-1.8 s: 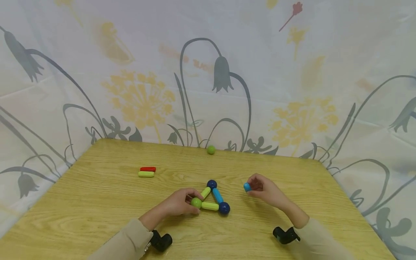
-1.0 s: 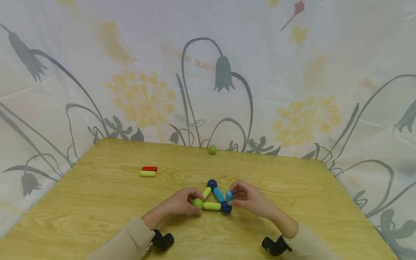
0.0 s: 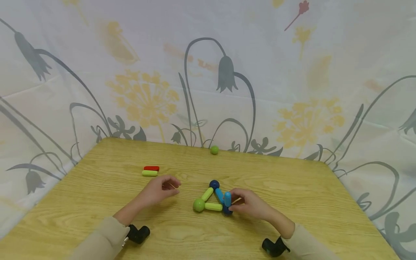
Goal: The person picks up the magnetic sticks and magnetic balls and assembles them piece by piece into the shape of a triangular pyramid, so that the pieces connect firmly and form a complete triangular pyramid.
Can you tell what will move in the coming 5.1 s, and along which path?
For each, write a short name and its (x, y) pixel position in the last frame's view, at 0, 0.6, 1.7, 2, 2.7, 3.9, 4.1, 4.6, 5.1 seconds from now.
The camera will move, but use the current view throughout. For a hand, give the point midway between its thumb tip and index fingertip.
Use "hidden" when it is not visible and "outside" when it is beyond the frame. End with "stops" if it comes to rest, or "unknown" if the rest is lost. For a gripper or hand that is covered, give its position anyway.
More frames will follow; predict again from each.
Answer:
yellow-green magnetic stick: (150, 173) (150, 173) (156, 179) (158, 178) (184, 184) (206, 196) stops
left hand: (181, 188) (156, 174) (159, 179) (162, 178) (185, 186) (208, 197) (209, 196) (177, 175) (157, 165)

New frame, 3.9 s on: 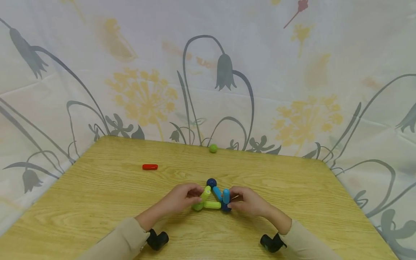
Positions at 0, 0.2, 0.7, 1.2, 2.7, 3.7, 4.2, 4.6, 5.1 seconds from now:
red magnetic stick: (150, 167) (150, 167) (150, 167) (150, 167) (194, 170) (214, 176) stops
left hand: (206, 195) (208, 195) (176, 173) (156, 164) (196, 170) (217, 177) (213, 178) (207, 196) (210, 195)

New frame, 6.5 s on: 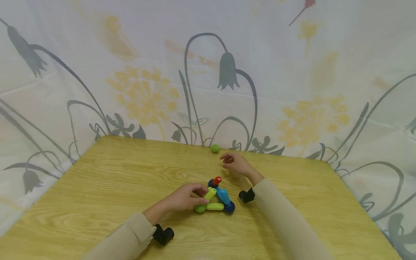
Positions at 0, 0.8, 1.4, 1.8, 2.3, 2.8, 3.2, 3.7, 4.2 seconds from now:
green magnetic ball: (215, 149) (216, 151) (216, 165) (219, 171) (226, 171) (221, 180) (219, 186) stops
right hand: (224, 162) (221, 155) (220, 167) (219, 171) (226, 170) (221, 180) (220, 187) (221, 187) (219, 184)

